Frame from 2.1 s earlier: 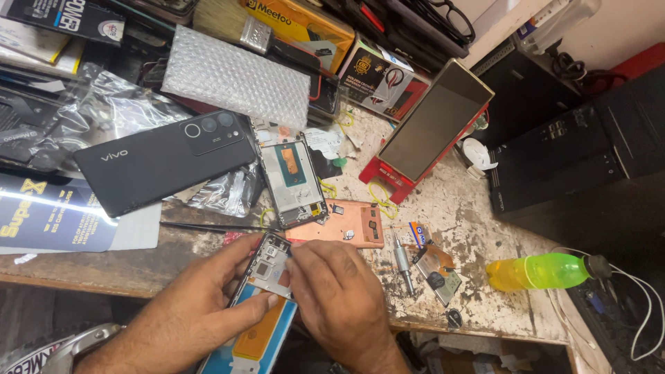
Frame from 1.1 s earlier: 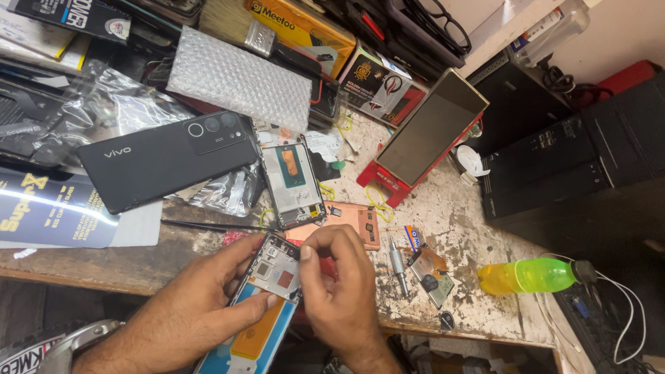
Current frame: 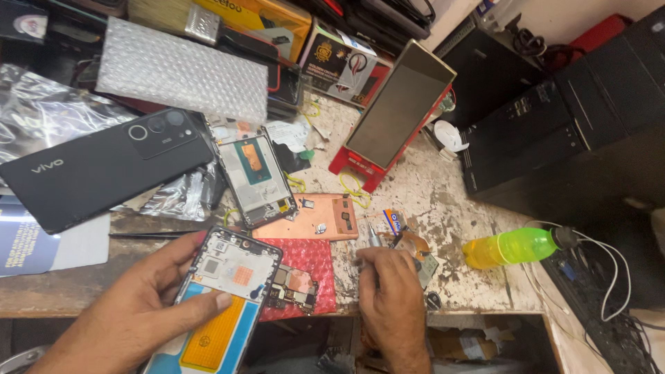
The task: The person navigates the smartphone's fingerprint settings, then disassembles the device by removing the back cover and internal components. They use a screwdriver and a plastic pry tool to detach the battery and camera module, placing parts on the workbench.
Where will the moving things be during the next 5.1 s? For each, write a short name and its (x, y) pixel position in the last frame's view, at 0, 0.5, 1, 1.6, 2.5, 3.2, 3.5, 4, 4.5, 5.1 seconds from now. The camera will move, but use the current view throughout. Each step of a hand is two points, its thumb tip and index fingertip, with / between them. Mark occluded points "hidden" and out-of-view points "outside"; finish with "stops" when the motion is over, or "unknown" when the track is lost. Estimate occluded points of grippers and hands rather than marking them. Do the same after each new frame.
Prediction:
tiny black and silver phone component: (321, 229) (321, 229) (320, 228) (328, 223) (316, 249) (308, 256) (253, 277) (258, 282) (259, 283) (259, 289)
left hand: (218, 295)/(205, 244) (214, 294)/(196, 241) (215, 290)/(210, 225) (220, 288)/(220, 217) (217, 292)/(216, 220) (220, 288)/(217, 220) (224, 288)/(222, 219) (228, 294)/(226, 224) (227, 298)/(226, 224) (229, 299)/(230, 220)
right hand: (367, 266)/(365, 256) (380, 258)/(376, 246) (325, 233)/(328, 222) (333, 227)/(336, 222) (320, 257)/(322, 248) (313, 257)/(315, 248) (263, 285)/(261, 263) (264, 288)/(266, 271) (265, 290)/(267, 273) (264, 294)/(267, 281)

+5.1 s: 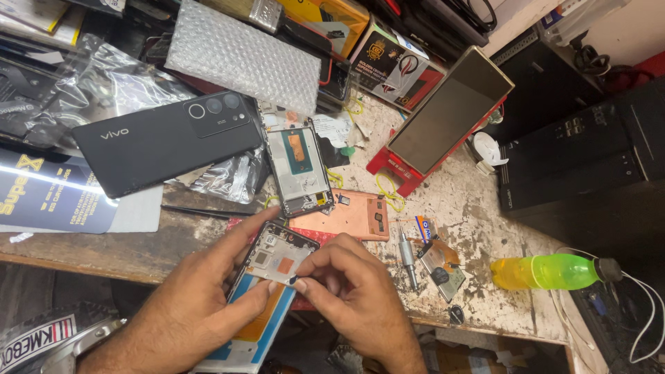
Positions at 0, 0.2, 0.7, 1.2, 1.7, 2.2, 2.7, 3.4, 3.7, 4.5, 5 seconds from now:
phone frame with blue adhesive and orange pad: (260, 299) (260, 299) (262, 298) (260, 298) (262, 299) (260, 297) (256, 296) (268, 293) (239, 271) (248, 273) (282, 272)
phone motherboard: (319, 281) (319, 281) (319, 281) (319, 281) (319, 281) (319, 281) (319, 281) (319, 281) (319, 281) (351, 255) (361, 252)
tiny black and silver phone component: (293, 280) (295, 279) (305, 275) (294, 278) (314, 271) (332, 264) (348, 258) (348, 258) (348, 258) hidden hidden
left hand: (268, 287)/(276, 209) (269, 289)/(275, 210) (269, 288)/(276, 208) (270, 286)/(276, 211) (269, 290)/(276, 212) (270, 284)/(272, 210) (268, 284)/(270, 209) (278, 282)/(286, 214) (258, 249)/(249, 186) (290, 261)/(299, 206) (307, 268)/(329, 236)
right hand: (301, 286)/(305, 274) (303, 283)/(306, 276) (312, 285)/(319, 278) (304, 291)/(305, 278) (308, 296)/(304, 283) (327, 293)/(333, 299) (375, 259)/(387, 261) (323, 279)/(329, 260) (396, 261)/(407, 244) (350, 270)/(374, 243) (391, 241)/(397, 229)

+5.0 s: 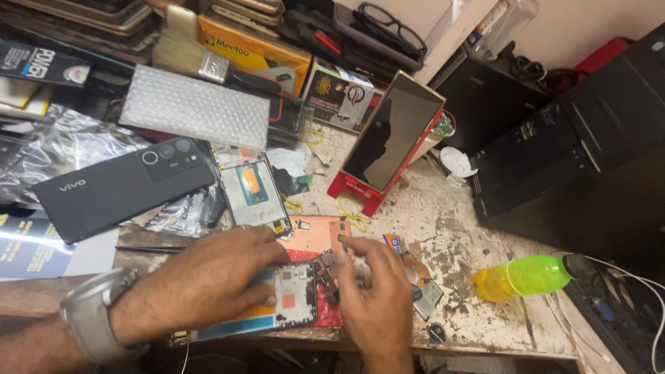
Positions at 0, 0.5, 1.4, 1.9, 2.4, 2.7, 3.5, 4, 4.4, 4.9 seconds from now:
phone frame with green and copper patch: (251, 189) (244, 183) (267, 151) (237, 141) (226, 167) (226, 216) (208, 269) (175, 303) (146, 334) outside
left hand: (264, 295)/(284, 261) (202, 186)/(207, 162) (202, 136)/(199, 102) (214, 142)/(231, 136) (203, 134)/(226, 128) (223, 178)/(240, 166) (232, 222)/(251, 222) unknown
right hand: (341, 256)/(347, 244) (228, 223)/(260, 181) (263, 204)/(296, 134) (245, 207)/(274, 123) (314, 215)/(341, 166) (362, 262)/(381, 245) (356, 274)/(365, 265) (479, 301)/(487, 292) (483, 306)/(487, 296) (409, 295)/(415, 289)

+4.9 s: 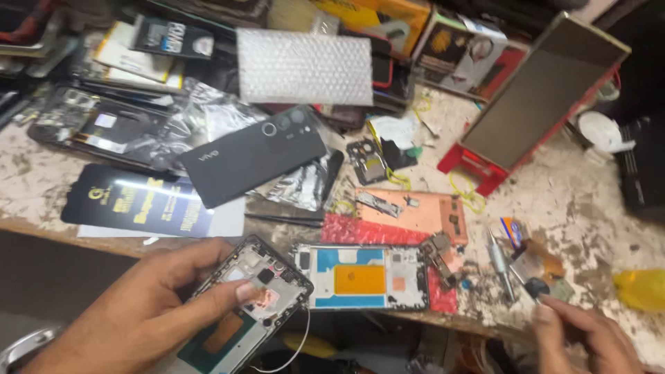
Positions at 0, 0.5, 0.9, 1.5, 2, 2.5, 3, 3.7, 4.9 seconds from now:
phone frame with blue adhesive and orange pad: (359, 278) (369, 288) (368, 288) (359, 284) (360, 283) (365, 280) stops
phone frame with green and copper patch: (231, 320) (255, 303) (265, 306) (283, 323) (296, 335) (299, 331) (289, 317) (275, 306) (253, 279)
left hand: (224, 291)/(227, 273) (259, 277)/(264, 266) (267, 283)/(271, 273) (282, 316)/(287, 291) (296, 331)/(311, 302) (298, 325)/(307, 310) (291, 301)/(296, 287) (290, 266)/(302, 252) (255, 259)/(260, 244)
right hand: (536, 308)/(546, 302) (438, 336)/(457, 318) (436, 312)/(451, 301) (404, 293)/(417, 278) (394, 269)/(397, 250) (393, 255)/(392, 238) (471, 287)/(474, 270) (519, 306)/(532, 293) (560, 286)/(584, 273)

